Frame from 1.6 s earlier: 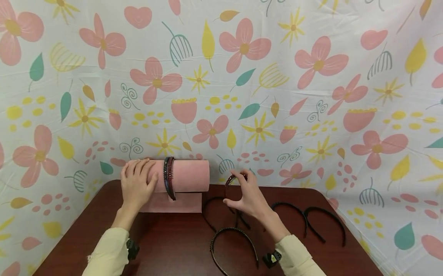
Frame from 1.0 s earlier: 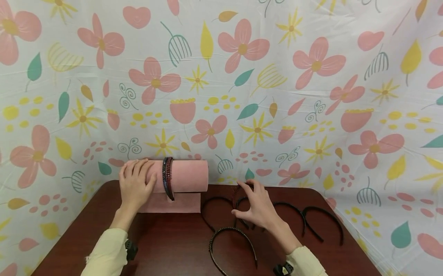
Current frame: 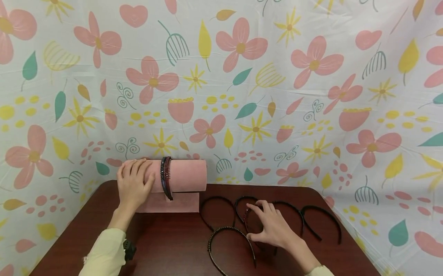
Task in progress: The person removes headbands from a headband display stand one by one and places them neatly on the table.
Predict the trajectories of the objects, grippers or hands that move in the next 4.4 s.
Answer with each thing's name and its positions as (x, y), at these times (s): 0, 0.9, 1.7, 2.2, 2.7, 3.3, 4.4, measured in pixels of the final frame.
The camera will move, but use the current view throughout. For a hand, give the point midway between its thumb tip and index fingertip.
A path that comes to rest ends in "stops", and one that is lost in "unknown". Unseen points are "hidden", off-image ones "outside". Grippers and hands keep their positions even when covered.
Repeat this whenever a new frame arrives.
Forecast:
dark brown toothed headband: (256, 225) (267, 242) (267, 246) (266, 247) (265, 249) (266, 252) (264, 253)
black headband with gold teeth: (232, 248) (232, 248) (229, 248) (226, 249) (225, 249) (221, 251) (221, 252)
right hand: (253, 220) (259, 235) (257, 240) (255, 241) (254, 241) (254, 241) (242, 216)

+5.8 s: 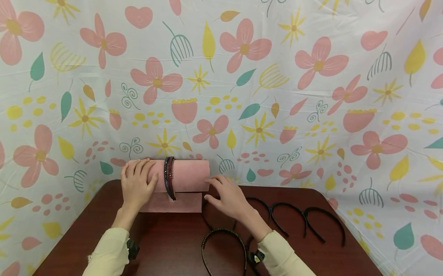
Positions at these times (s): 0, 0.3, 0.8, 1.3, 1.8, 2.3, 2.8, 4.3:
dark red toothed headband: (171, 176) (171, 176) (171, 176) (171, 176) (171, 176) (171, 175) (180, 175) (211, 175)
right hand: (212, 189) (206, 184) (196, 177) (183, 175) (177, 173) (177, 175) (184, 174) (214, 174)

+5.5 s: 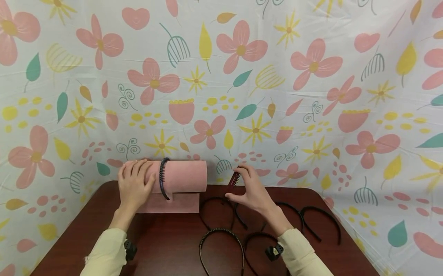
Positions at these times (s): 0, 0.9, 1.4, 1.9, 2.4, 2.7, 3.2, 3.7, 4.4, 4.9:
dark red toothed headband: (235, 182) (255, 192) (266, 201) (273, 209) (281, 222) (286, 228) (297, 242) (303, 247) (305, 252) (308, 256)
right hand: (238, 182) (256, 187) (269, 196) (274, 203) (279, 216) (281, 223) (288, 236) (292, 241) (294, 246) (293, 238)

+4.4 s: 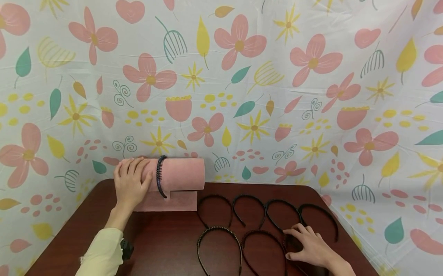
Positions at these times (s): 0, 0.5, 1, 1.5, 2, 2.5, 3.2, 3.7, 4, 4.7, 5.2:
right hand: (292, 244) (291, 235) (274, 217) (253, 204) (234, 193) (221, 184) (200, 175) (182, 170) (173, 170) (163, 173) (164, 174)

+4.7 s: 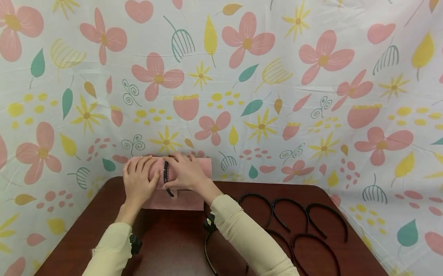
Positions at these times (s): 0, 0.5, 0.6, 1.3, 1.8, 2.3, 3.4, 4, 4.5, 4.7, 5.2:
dark blue toothed headband: (167, 174) (167, 174) (167, 174) (185, 173) (197, 173) (205, 173) (228, 175) (251, 179) (261, 188) (269, 193) (286, 202)
right hand: (171, 172) (172, 173) (172, 173) (187, 173) (199, 172) (206, 172) (230, 173) (250, 178) (262, 186) (268, 189) (288, 196)

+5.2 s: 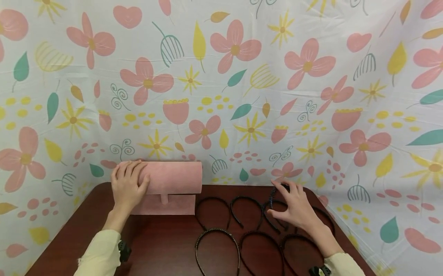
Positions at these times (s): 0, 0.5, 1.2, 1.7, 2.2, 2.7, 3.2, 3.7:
dark blue toothed headband: (276, 203) (294, 215) (315, 230) (328, 243) (337, 252) (338, 254) (339, 255) (341, 257)
right hand: (277, 197) (295, 207) (312, 221) (322, 233) (329, 241) (329, 243) (331, 244) (332, 245)

